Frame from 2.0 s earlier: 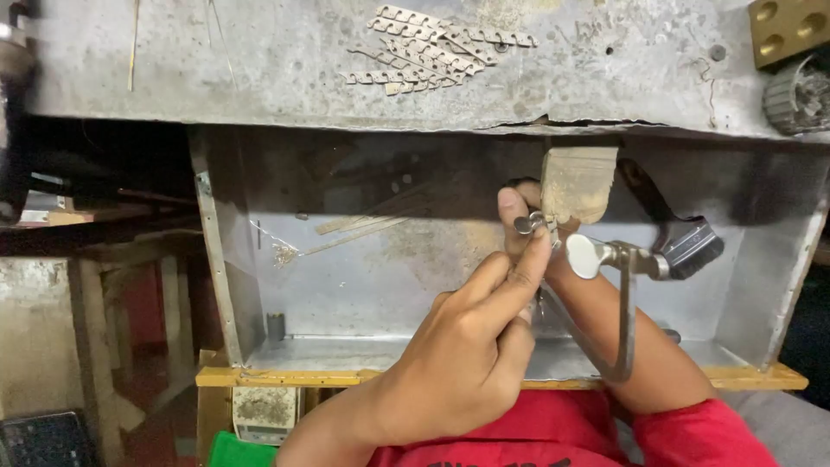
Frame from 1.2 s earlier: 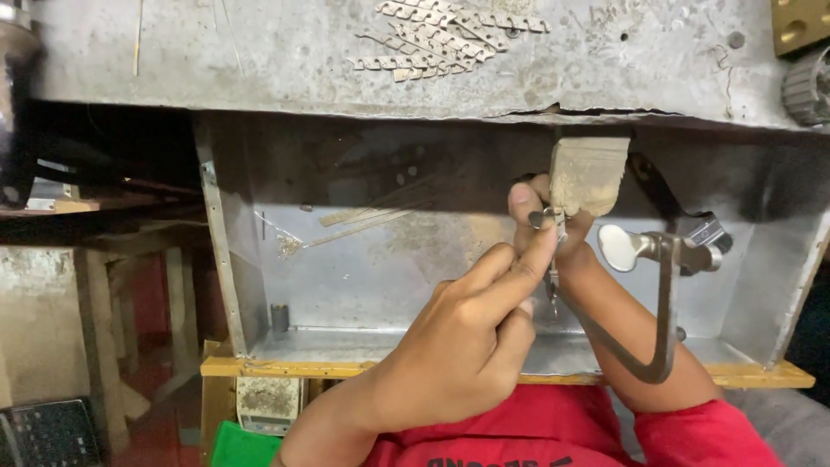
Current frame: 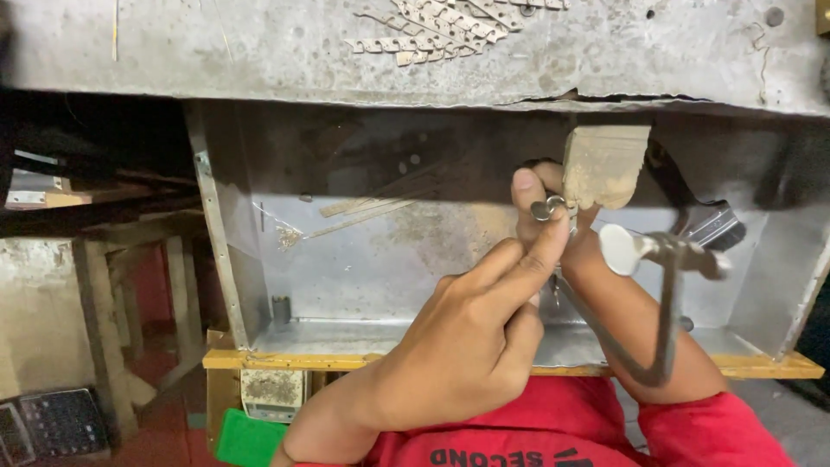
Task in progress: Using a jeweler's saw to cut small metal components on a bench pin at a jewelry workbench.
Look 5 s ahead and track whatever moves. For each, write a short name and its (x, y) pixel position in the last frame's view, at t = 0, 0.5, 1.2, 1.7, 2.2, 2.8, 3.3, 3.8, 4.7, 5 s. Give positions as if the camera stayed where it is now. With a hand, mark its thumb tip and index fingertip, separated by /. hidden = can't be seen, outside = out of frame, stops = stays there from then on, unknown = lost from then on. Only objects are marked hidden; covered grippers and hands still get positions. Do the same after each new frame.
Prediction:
jeweler's saw: (669, 311) (661, 314) (685, 309) (676, 313) (633, 294) (654, 319) (615, 275) (630, 298) (609, 285) (648, 323)
left hand: (522, 307)/(563, 213) (516, 303)/(566, 217) (517, 301)/(570, 212) (517, 301)/(569, 214) (512, 296)/(568, 214) (509, 296)/(567, 214) (515, 301)/(568, 214) (513, 298)/(571, 215) (502, 285)/(570, 215) (493, 284)/(568, 217)
right hand: (519, 170)/(551, 212) (528, 181)/(555, 209) (592, 177)/(569, 190) (532, 186)/(559, 203) (512, 179)/(546, 213) (519, 181)/(542, 203) (514, 178)/(534, 218) (512, 177)/(543, 209) (517, 182)/(529, 192) (518, 184)/(535, 195)

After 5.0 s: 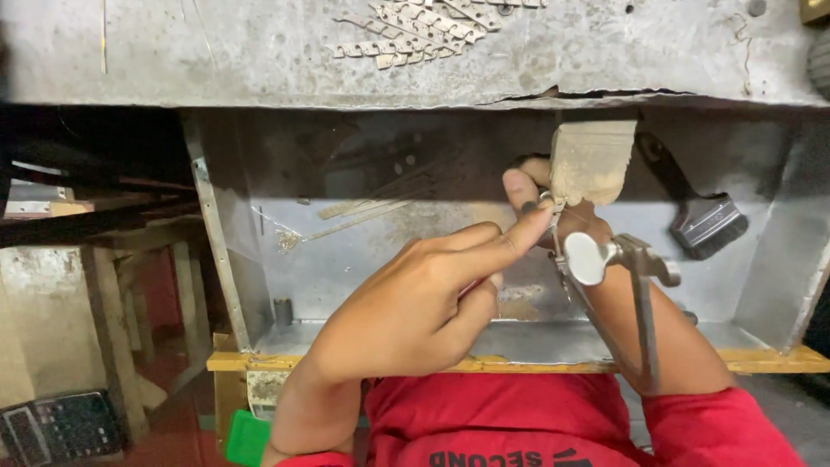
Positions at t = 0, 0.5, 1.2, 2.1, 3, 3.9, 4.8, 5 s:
jeweler's saw: (645, 318) (591, 262) (742, 326) outside (655, 283) (605, 267) (640, 327) (594, 272)
red-handled pliers: (469, 287) (472, 281) (470, 279) (481, 280) (472, 281) (464, 275) (459, 269) (459, 269)
left hand: (480, 282)/(551, 214) (477, 277)/(548, 215) (472, 276)/(556, 210) (495, 278)/(567, 205) (476, 281)/(554, 208) (469, 273)/(547, 208) stops
right hand: (511, 182)/(530, 192) (506, 181)/(539, 213) (574, 202)/(569, 218) (671, 185)/(666, 230) (508, 186)/(540, 212) (502, 182)/(531, 203) (518, 183)/(529, 178) (507, 182)/(512, 185)

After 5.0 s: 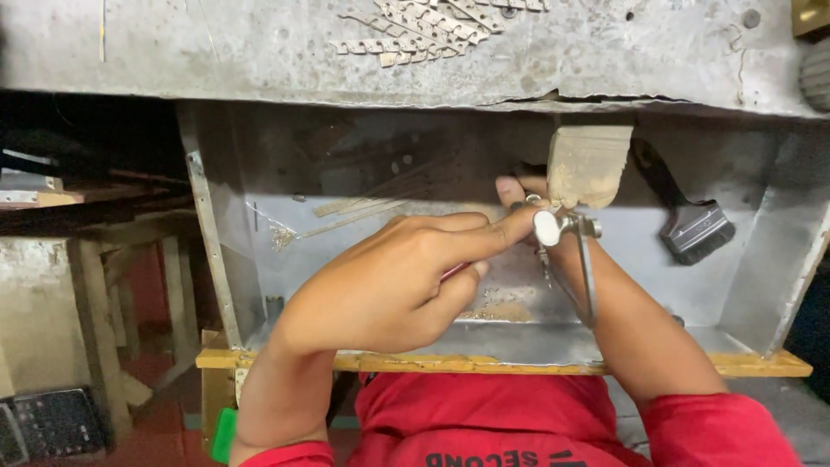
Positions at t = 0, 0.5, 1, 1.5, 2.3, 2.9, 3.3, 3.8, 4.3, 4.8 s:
jeweler's saw: (586, 275) (623, 325) (596, 291) (629, 288) (662, 312) (629, 281) (626, 293) (597, 264) (601, 282) (623, 282)
red-handled pliers: (455, 270) (452, 263) (462, 281) (480, 295) (470, 281) (469, 285) (470, 284) (468, 281) (465, 280) (492, 286)
left hand: (463, 269)/(545, 213) (464, 265)/(549, 208) (477, 273)/(551, 206) (507, 279)/(551, 207) (485, 276)/(553, 207) (486, 277)/(549, 208) (486, 279)/(552, 211) (485, 274)/(551, 209) (482, 278)/(555, 206) (505, 284)/(529, 209)
right hand: (503, 184)/(507, 187) (509, 183)/(521, 186) (505, 175)/(543, 206) (512, 180)/(539, 210) (517, 173)/(555, 199) (513, 173)/(545, 193) (512, 173)/(541, 204) (505, 177)/(526, 188) (502, 179)/(537, 202) (508, 174)/(533, 222)

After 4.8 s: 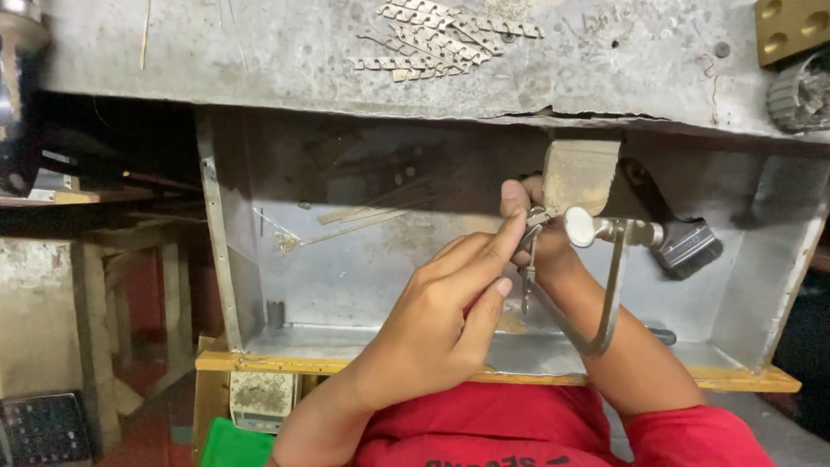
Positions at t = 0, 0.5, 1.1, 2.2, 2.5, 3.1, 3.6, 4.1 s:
jeweler's saw: (612, 288) (649, 294) (647, 313) (675, 356) (651, 332) (597, 285) (626, 320) (662, 326)
left hand: (502, 280)/(525, 211) (517, 280)/(539, 218) (514, 275)/(546, 216) (517, 271)/(548, 212) (512, 272)/(545, 211) (508, 273)/(545, 213) (506, 272)/(546, 212) (520, 274)/(540, 211)
right hand: (505, 185)/(529, 231) (523, 187)/(551, 218) (521, 183)/(554, 214) (525, 193)/(551, 192) (518, 184)/(552, 208) (509, 189)/(532, 205) (511, 185)/(542, 201) (526, 184)/(543, 211)

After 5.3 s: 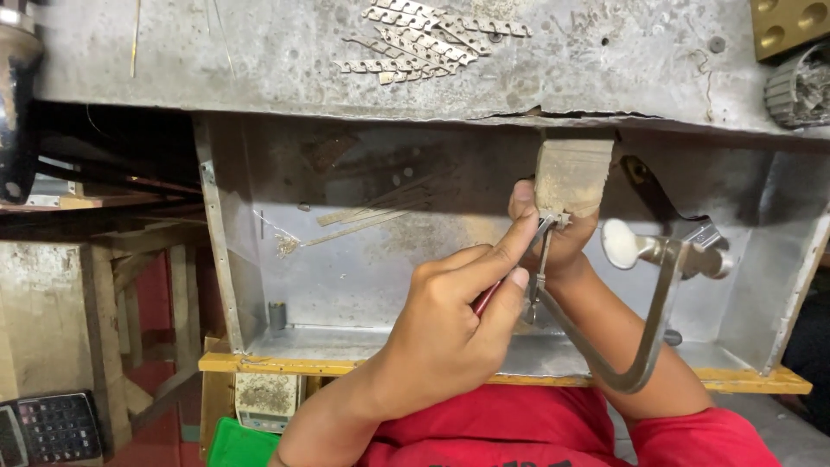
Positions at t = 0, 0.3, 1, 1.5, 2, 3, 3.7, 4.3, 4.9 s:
jeweler's saw: (659, 311) (600, 287) (596, 275) (631, 321) (592, 284) (581, 270) (605, 309) (597, 291) (577, 268)
red-handled pliers: (489, 294) (486, 298) (485, 299) (467, 298) (463, 292) (456, 288) (452, 281) (452, 277) (449, 269)
small metal workpiece: (556, 218) (551, 214) (547, 215) (538, 218) (531, 215) stops
left hand: (517, 275)/(535, 215) (517, 276)/(538, 215) (516, 276)/(539, 213) (498, 279)/(520, 214) (492, 277)/(519, 216) (483, 273)/(520, 218) (476, 271)/(523, 213) (474, 268)/(523, 212) (469, 266)/(524, 212)
right hand: (525, 186)/(542, 215) (508, 195)/(544, 205) (503, 194)/(531, 217) (500, 189)/(531, 221) (498, 192)/(525, 225) (492, 192)/(511, 227) (499, 184)/(527, 217) (494, 189)/(524, 218) (486, 198)/(510, 225)

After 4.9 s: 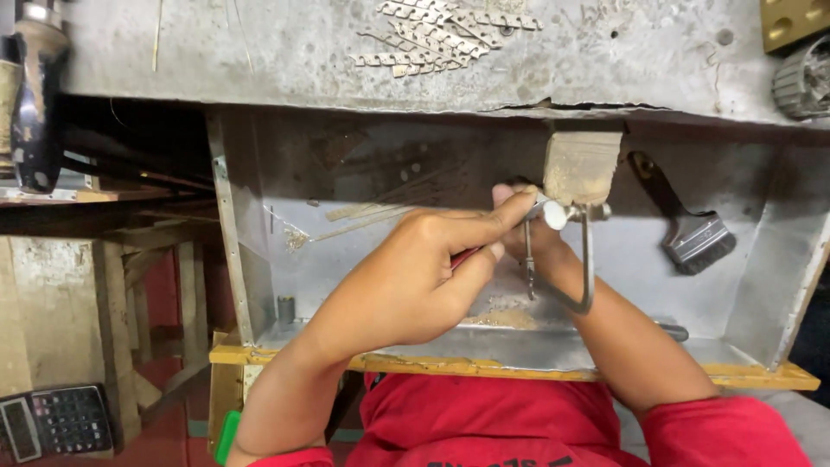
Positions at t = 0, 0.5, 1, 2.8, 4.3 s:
jeweler's saw: (587, 259) (613, 282) (583, 257) (602, 272) (610, 273)
red-handled pliers: (464, 256) (462, 253) (463, 248) (475, 270) (473, 273)
left hand: (484, 252)/(539, 199) (475, 254)/(538, 201) (479, 250)/(538, 200) (503, 260)/(535, 200) (495, 263)/(541, 203)

